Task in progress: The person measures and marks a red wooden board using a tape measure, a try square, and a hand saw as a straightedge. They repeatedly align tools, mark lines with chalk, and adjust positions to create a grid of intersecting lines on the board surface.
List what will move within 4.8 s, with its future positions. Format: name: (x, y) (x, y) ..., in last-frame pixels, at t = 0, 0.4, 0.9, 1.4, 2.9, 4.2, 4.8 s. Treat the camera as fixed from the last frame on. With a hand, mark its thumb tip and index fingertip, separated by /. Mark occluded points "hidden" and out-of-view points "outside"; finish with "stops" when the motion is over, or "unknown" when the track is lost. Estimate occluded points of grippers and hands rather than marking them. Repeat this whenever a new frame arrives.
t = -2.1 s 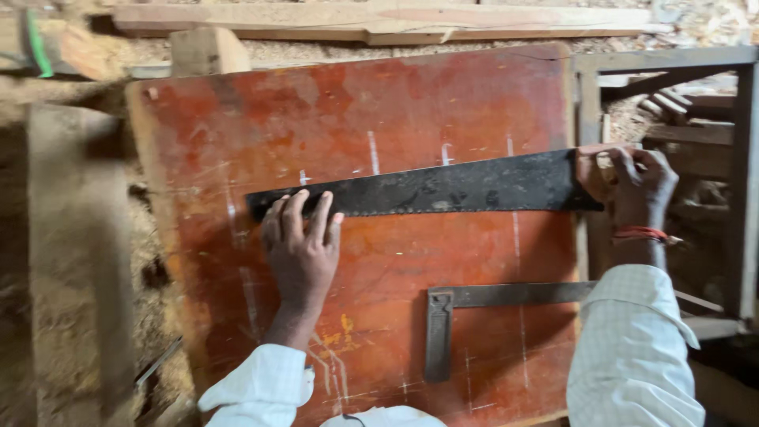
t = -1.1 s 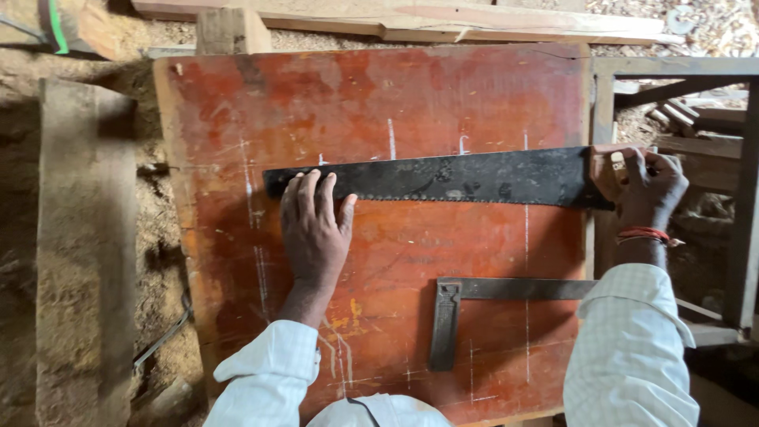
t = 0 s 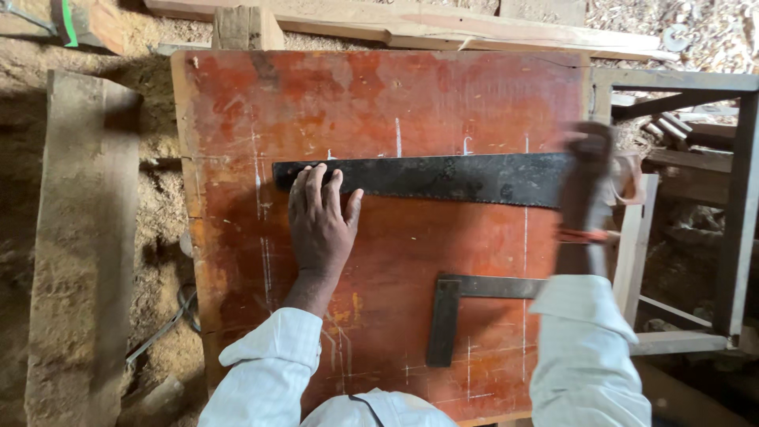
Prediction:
hand saw with wooden handle: (460, 178) (456, 179) (461, 177) (446, 179) (465, 239) (446, 260) (446, 260)
white tape measure: hidden hidden hidden hidden (306, 372) (325, 377) (319, 397)
piece of white chalk: hidden (322, 158) (331, 159) (437, 154) hidden hidden hidden
left hand: (359, 190)/(335, 173) (353, 193)/(329, 174) (354, 191)/(331, 172) (356, 190)/(333, 173) (348, 280)/(339, 254) (332, 385)/(332, 336) (341, 401)/(312, 340)
right hand: (589, 137)/(587, 125) (328, 158)/(327, 153) (341, 162)/(340, 157) (446, 151)/(444, 151) (540, 216)/(553, 214) (338, 365)/(339, 367) (337, 390)/(346, 371)

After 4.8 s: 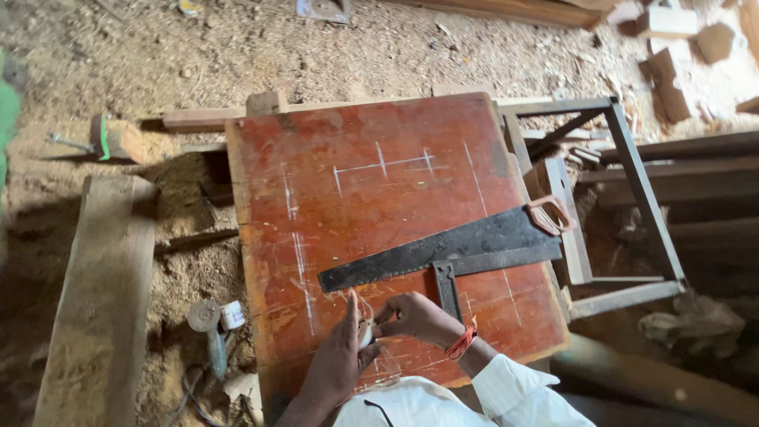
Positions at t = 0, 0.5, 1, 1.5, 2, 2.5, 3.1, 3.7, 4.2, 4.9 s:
white tape measure: (364, 333) (351, 359) (391, 324) (388, 289) (389, 289) (388, 289) (386, 287) (382, 282) (382, 284) (472, 268)
piece of white chalk: hidden hidden hidden hidden (440, 151) (452, 186) (346, 187) (347, 195) (368, 168) (507, 180)
left hand: (381, 345)/(349, 293) (350, 335)/(344, 341) (372, 304)/(363, 307) (366, 263)/(362, 275) (365, 265)/(363, 278) (365, 264)/(362, 276) (360, 265)/(359, 274) (358, 262)/(357, 272) (354, 261)/(354, 272) (452, 247)/(446, 257)
right hand: (377, 334)/(379, 323) (381, 175)/(386, 174) (343, 167)/(340, 161) (345, 173)/(343, 167) (440, 152)/(431, 133) (458, 184)/(455, 184) (351, 191)/(350, 185) (353, 195)/(355, 191) (376, 170)/(374, 169) (513, 184)/(510, 181)

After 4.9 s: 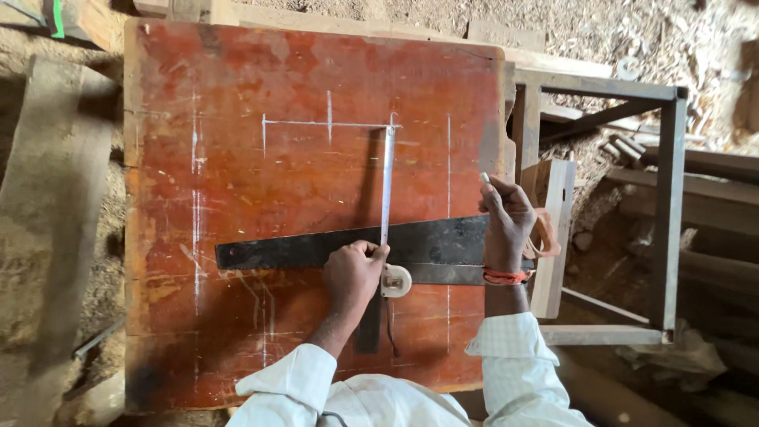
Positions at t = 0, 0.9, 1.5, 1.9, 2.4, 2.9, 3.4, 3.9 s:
white tape measure: (396, 281) (413, 274) (412, 274) (413, 273) (412, 273) (410, 274) (282, 333) (213, 383)
piece of white chalk: (485, 179) (400, 162) (395, 164) (395, 165) (392, 166) (437, 158) (593, 242) hidden
left hand: (387, 245)/(378, 254) (394, 245)/(385, 251) (393, 244)/(384, 251) (395, 245)/(385, 250) (397, 245)/(385, 250) (397, 245)/(386, 254) (263, 322)/(248, 324) (204, 335)/(182, 349)
right hand: (489, 188)/(489, 182) (402, 166)/(411, 168) (397, 168)/(404, 168) (398, 170)/(403, 168) (397, 171)/(401, 171) (443, 167)/(445, 171) (548, 241)/(583, 237) (542, 230)/(556, 232)

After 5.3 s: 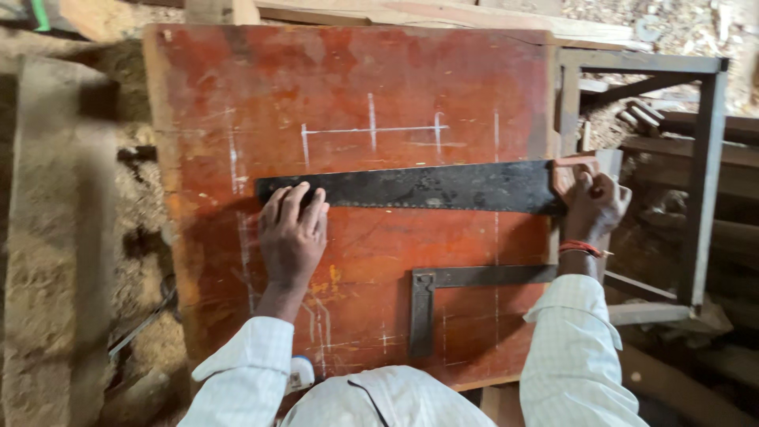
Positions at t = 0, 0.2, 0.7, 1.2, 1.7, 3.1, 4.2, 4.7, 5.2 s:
hand saw with wooden handle: (429, 187) (431, 188) (431, 188) (429, 189) (427, 189) (428, 192) (418, 188) (438, 184) (449, 174)
piece of white chalk: hidden hidden hidden hidden hidden (307, 173) (420, 162) hidden hidden
left hand: (323, 204)/(320, 191) (325, 205)/(320, 193) (326, 208)/(294, 174) (328, 209)/(295, 177) (324, 209)/(291, 179) (324, 211)/(291, 179) (324, 205)/(293, 175) (328, 200)/(297, 170) (327, 199)/(296, 164)
right hand: (585, 174)/(593, 184) (584, 178)/(593, 182) (581, 176)/(590, 178) (584, 176)/(594, 179) (580, 176)/(590, 181) (318, 178)/(313, 171) (438, 167)/(428, 164) (612, 176)/(607, 167) (597, 159)/(605, 158)

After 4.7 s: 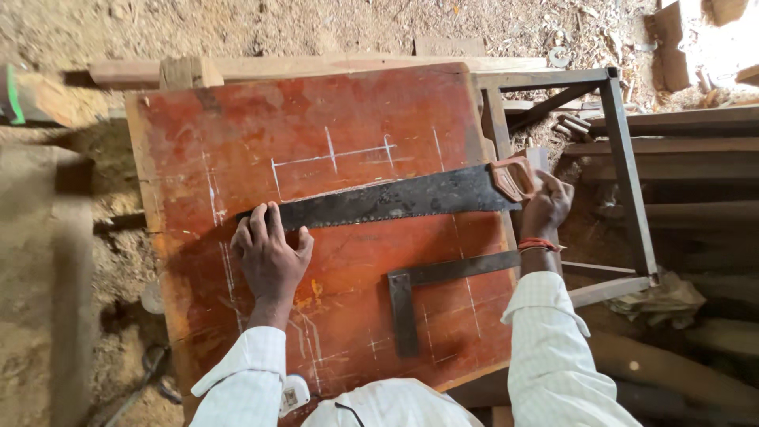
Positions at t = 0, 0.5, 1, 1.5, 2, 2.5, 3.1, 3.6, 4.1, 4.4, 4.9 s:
hand saw with wooden handle: (394, 199) (401, 191) (427, 280) (395, 350) (363, 355) (360, 353) (388, 344) (330, 200) (252, 205) (213, 242) (125, 299)
metal try square: (423, 275) (423, 275) (423, 275) (423, 275) (423, 275) (423, 275) (423, 275) (423, 275) (425, 272) (428, 275) (506, 164)
left hand: (300, 228)/(270, 205) (299, 227)/(269, 200) (304, 259)/(306, 219) (280, 354)/(288, 312) (237, 374)/(230, 332) (248, 380)/(244, 340) (280, 395)/(267, 354) (245, 317)/(241, 319) (211, 344)/(205, 343) (177, 387)/(173, 385) outside
right hand: (543, 175)/(538, 169) (530, 165)/(537, 163) (576, 321)/(574, 319) (543, 367)/(543, 360) (503, 352)/(512, 342) (507, 347)/(520, 338) (527, 308)/(538, 295) (539, 240)/(539, 233) (437, 284)/(434, 260) (435, 282)/(444, 260) (497, 162)/(498, 168)

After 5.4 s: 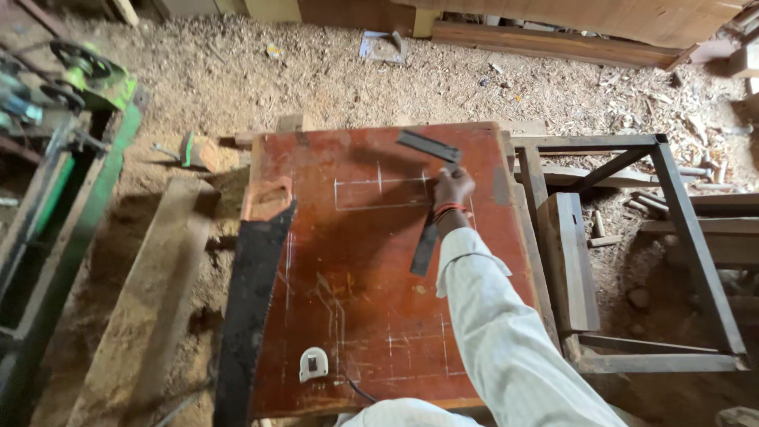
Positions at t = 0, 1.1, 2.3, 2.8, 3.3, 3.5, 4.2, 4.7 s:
hand saw with wooden handle: (250, 297) (301, 274) (384, 255) (384, 248) (394, 228) (397, 214) (408, 209) (416, 212)
metal try square: (448, 161) (437, 151) (440, 339) (425, 314) stops
left hand: (207, 384)/(202, 384) (230, 361)/(228, 358) (310, 254)/(306, 245) (295, 267)/(259, 247) (308, 233)/(280, 220) (312, 223)/(283, 212) (317, 221)/(300, 205) (319, 212)/(310, 204)
right hand: (441, 161)/(443, 166) (441, 186)/(457, 182) (481, 383)/(487, 368) (507, 273)/(524, 258) (529, 229)/(537, 220) (528, 210)/(535, 200) (543, 204)/(548, 197) (554, 208)/(559, 202)

